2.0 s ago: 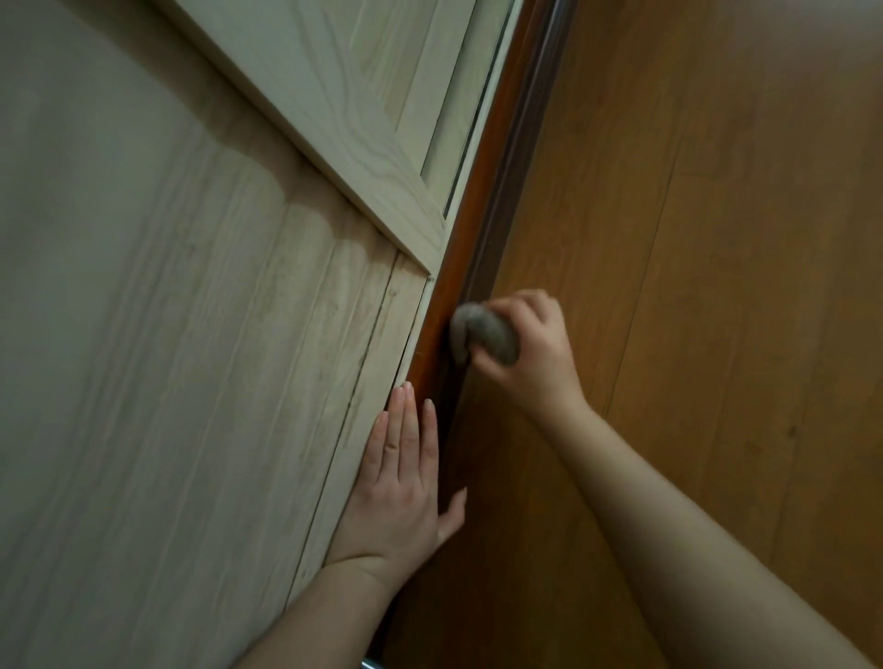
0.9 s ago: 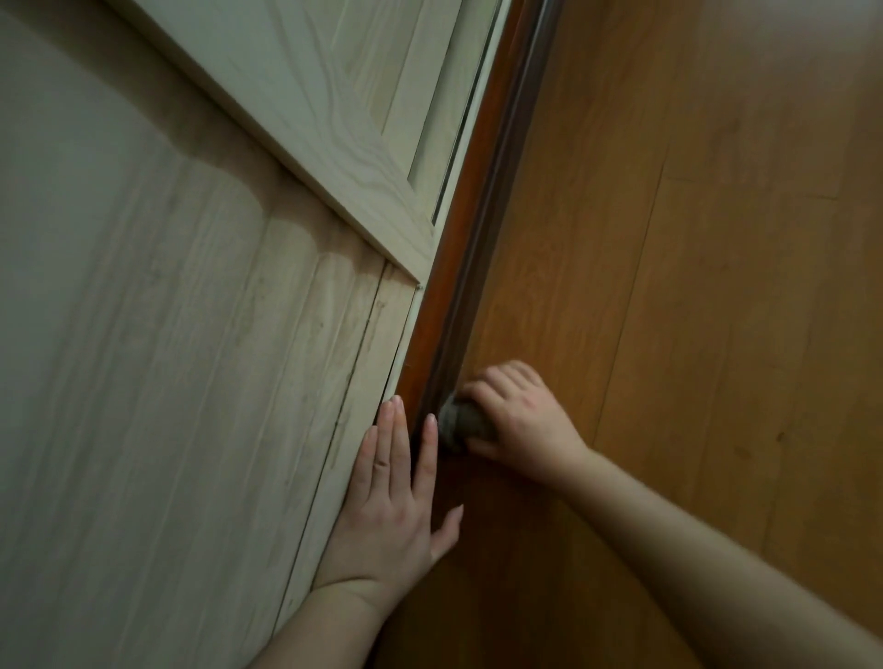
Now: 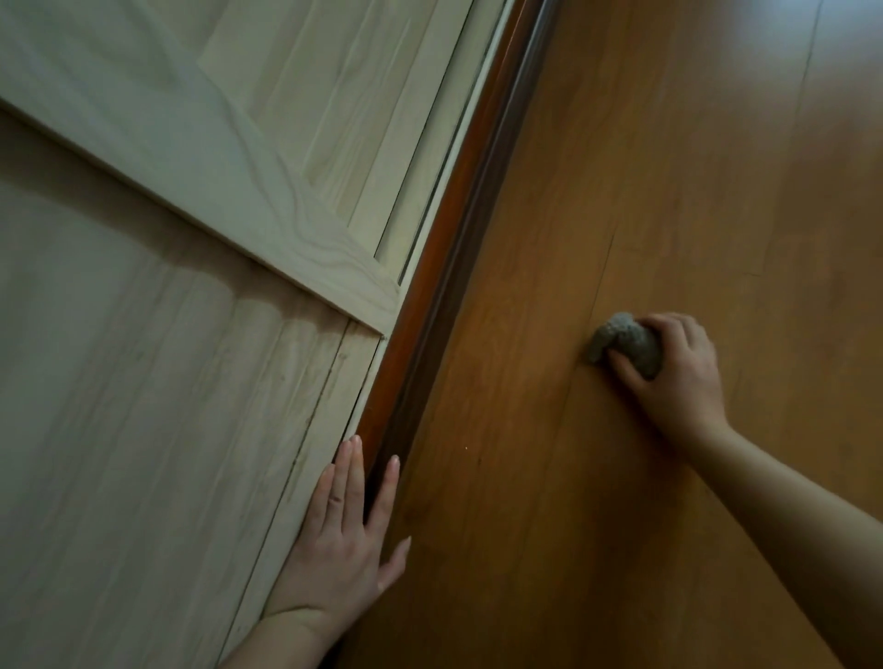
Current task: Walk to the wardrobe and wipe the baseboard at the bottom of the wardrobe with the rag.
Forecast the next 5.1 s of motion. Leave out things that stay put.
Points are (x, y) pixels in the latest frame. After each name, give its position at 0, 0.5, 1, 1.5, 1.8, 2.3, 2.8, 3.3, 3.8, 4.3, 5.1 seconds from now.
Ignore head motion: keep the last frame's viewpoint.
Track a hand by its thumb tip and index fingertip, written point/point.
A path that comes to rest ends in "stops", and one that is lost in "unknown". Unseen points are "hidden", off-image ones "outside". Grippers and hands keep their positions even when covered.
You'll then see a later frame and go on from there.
gray rag: (625, 342) (614, 341) (612, 345) (614, 341) (615, 341) (612, 344) (610, 345) (611, 345) (611, 349) (609, 343) (478, 334)
left hand: (409, 534)/(385, 455) (497, 354)/(485, 281) (470, 198)/(441, 136) (475, 199)/(446, 137) (470, 195)/(450, 138) (471, 198)/(450, 144) (472, 203)/(447, 149) (473, 208)/(447, 148) (473, 209)/(448, 149) (473, 200)/(445, 143) (467, 203)/(457, 143)
right hand: (615, 354)/(644, 323) (604, 358)/(628, 316) (603, 364)/(625, 319) (606, 355)/(625, 316) (605, 355)/(625, 316) (606, 358)/(625, 319) (603, 360)/(624, 316) (604, 359)/(627, 314) (604, 367)/(626, 320) (603, 371)/(621, 317) (487, 364)/(489, 314)

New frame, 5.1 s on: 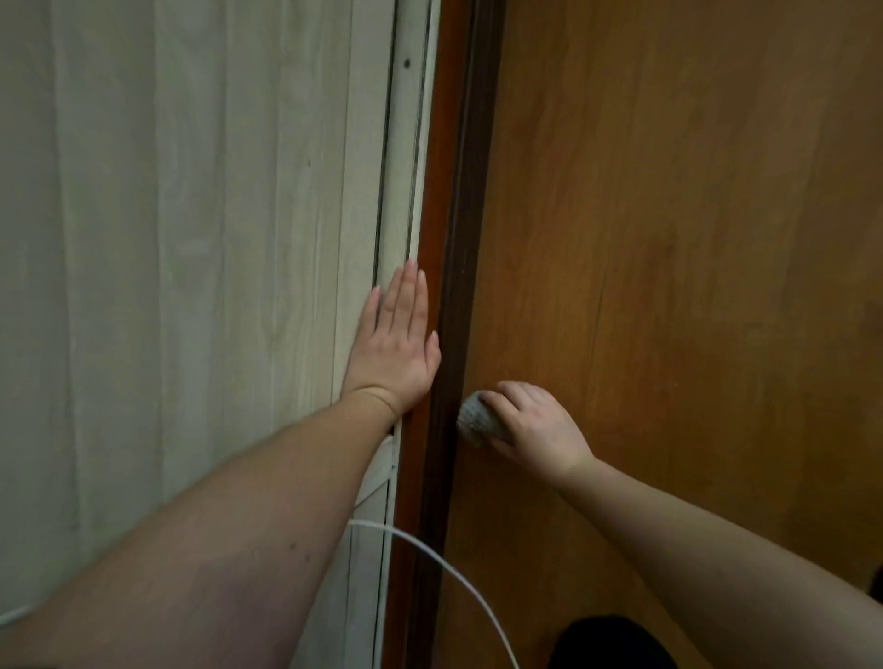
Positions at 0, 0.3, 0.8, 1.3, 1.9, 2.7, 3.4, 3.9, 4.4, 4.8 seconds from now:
gray rag: (480, 418) (462, 419) (472, 378) (493, 236) (469, 392) (487, 114) (481, 384) (492, 227) (579, 169) (580, 182)
left hand: (434, 328)/(410, 271) (434, 329)/(411, 270) (436, 334)/(414, 272) (436, 334)/(417, 271) (434, 334)/(416, 272) (435, 332)/(416, 271) (435, 337)/(417, 274) (435, 336)/(417, 275) (434, 336)/(418, 275) (449, 301)/(426, 244)
right hand: (493, 446)/(487, 396) (465, 447)/(468, 396) (487, 389)/(473, 354) (490, 257)/(488, 211) (461, 411)/(465, 370) (479, 125)/(491, 96) (482, 403)/(484, 362) (485, 243)/(492, 208) (573, 186)/(581, 141) (579, 198)/(587, 153)

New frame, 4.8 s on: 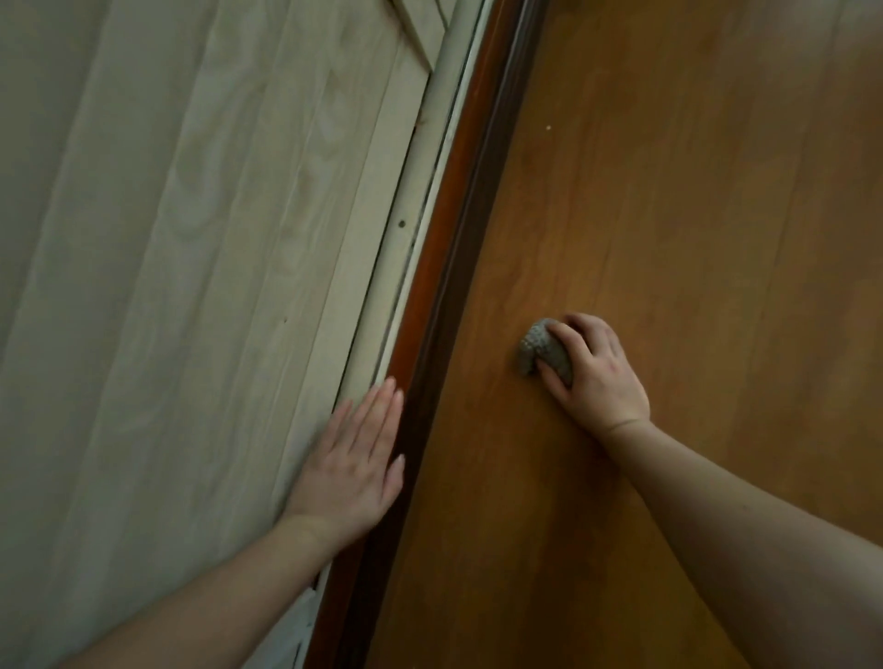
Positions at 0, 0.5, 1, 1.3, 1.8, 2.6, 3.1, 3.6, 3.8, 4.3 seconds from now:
gray rag: (545, 349) (544, 350) (540, 353) (539, 356) (540, 352) (539, 317) (467, 342) (502, 212) (527, 147) (449, 374)
left hand: (403, 452)/(390, 389) (433, 256)/(409, 200) (439, 269)/(428, 220) (434, 273)/(426, 221) (436, 269)/(429, 219) (437, 264)/(427, 212) (437, 265)/(430, 217) stops
right hand: (543, 363)/(555, 325) (542, 365)/(555, 325) (538, 368)/(550, 324) (538, 374)/(547, 327) (541, 369)/(551, 324) (530, 331)/(543, 286) (462, 363)/(475, 319) (504, 237)/(503, 194) (521, 168)/(536, 126) (449, 389)/(453, 345)

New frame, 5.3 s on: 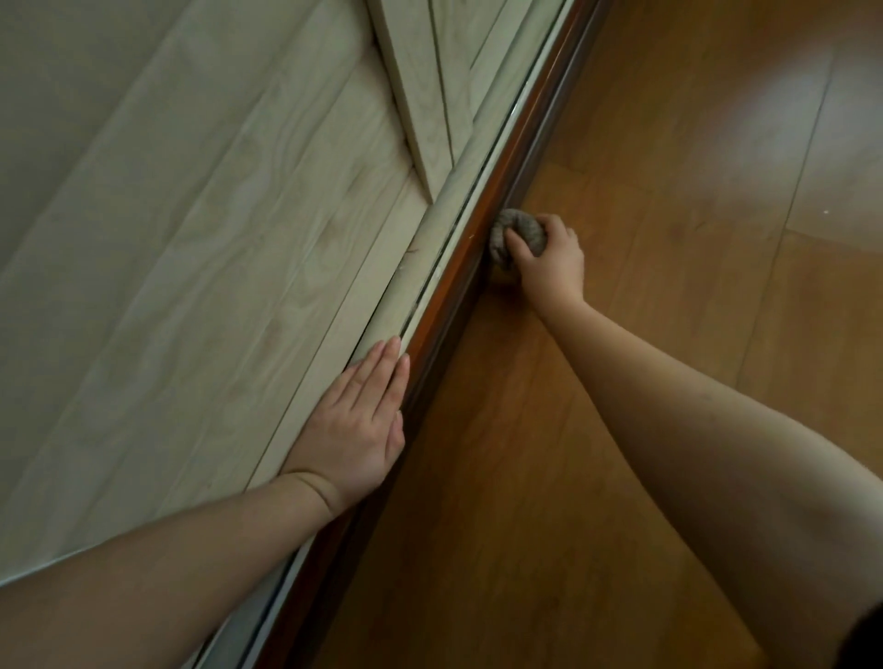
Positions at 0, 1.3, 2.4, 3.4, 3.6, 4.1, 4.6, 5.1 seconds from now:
gray rag: (516, 233) (524, 379) (501, 288) (483, 323) (481, 321) (549, 145) (589, 177) (583, 305)
left hand: (402, 408)/(398, 357) (473, 269)/(459, 207) (469, 280)/(463, 222) (469, 272)/(464, 222) (467, 270)/(463, 218) (465, 274)/(460, 226) (468, 273)/(465, 221) (470, 274)/(468, 215)
right hand: (511, 231)/(526, 219) (520, 405)/(539, 361) (503, 303)/(506, 267) (468, 335)/(479, 298) (468, 330)/(478, 296) (538, 159)/(552, 131) (579, 190)/(594, 160) (572, 322)/(584, 283)

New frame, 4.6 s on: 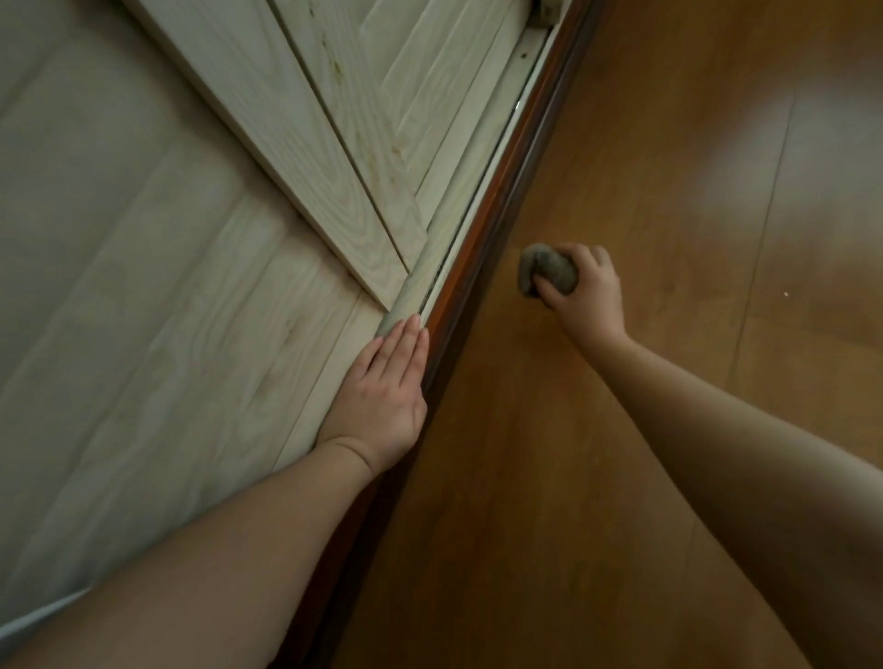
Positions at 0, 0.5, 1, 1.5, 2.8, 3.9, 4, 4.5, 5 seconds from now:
gray rag: (546, 269) (549, 395) (547, 392) (542, 398) (561, 271) (481, 341) (481, 338) (483, 330) (523, 237)
left hand: (424, 382)/(421, 326) (426, 381)/(423, 322) (495, 223)/(476, 172) (490, 235)/(481, 190) (491, 234)/(482, 190) (495, 215)/(492, 161) stops
right hand: (537, 282)/(551, 252) (537, 414)/(549, 372) (542, 409)/(553, 366) (540, 418)/(553, 362) (553, 285)/(573, 252) (471, 357)/(489, 317) (474, 356)/(489, 316) (497, 337)/(485, 303) (533, 236)/(524, 207)

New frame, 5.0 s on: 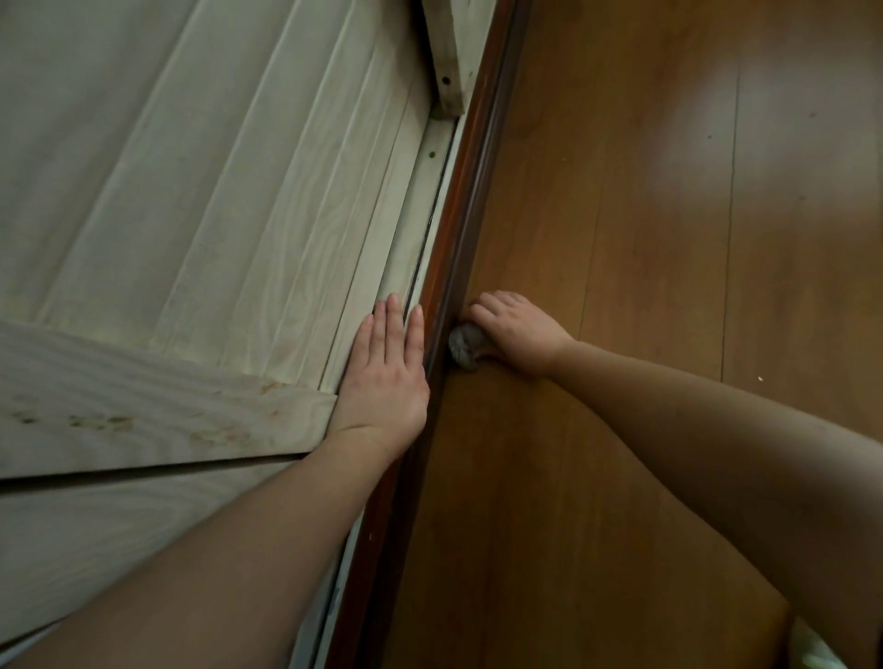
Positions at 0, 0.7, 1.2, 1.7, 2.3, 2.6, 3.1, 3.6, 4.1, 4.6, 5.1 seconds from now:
gray rag: (469, 345) (440, 483) (440, 431) (482, 202) (497, 347) (496, 345) (490, 353) (490, 346) (523, 294) (483, 314) (492, 317)
left hand: (427, 360)/(409, 299) (427, 359)/(411, 299) (427, 361)/(411, 300) (425, 362)/(407, 300) (428, 362)/(408, 299) (467, 249)/(454, 192) (460, 231)/(446, 178) (461, 226)/(447, 178) (459, 222)/(448, 172) (463, 226)/(450, 178) (469, 204)/(440, 145)
right hand: (480, 342)/(465, 311) (436, 503)/(438, 453) (436, 449)/(439, 406) (484, 215)/(492, 183) (496, 356)/(502, 320) (501, 362)/(505, 322) (499, 383)/(501, 335) (499, 377)/(501, 327) (525, 304)/(531, 265) (482, 326)/(491, 289) (489, 325)/(498, 294)

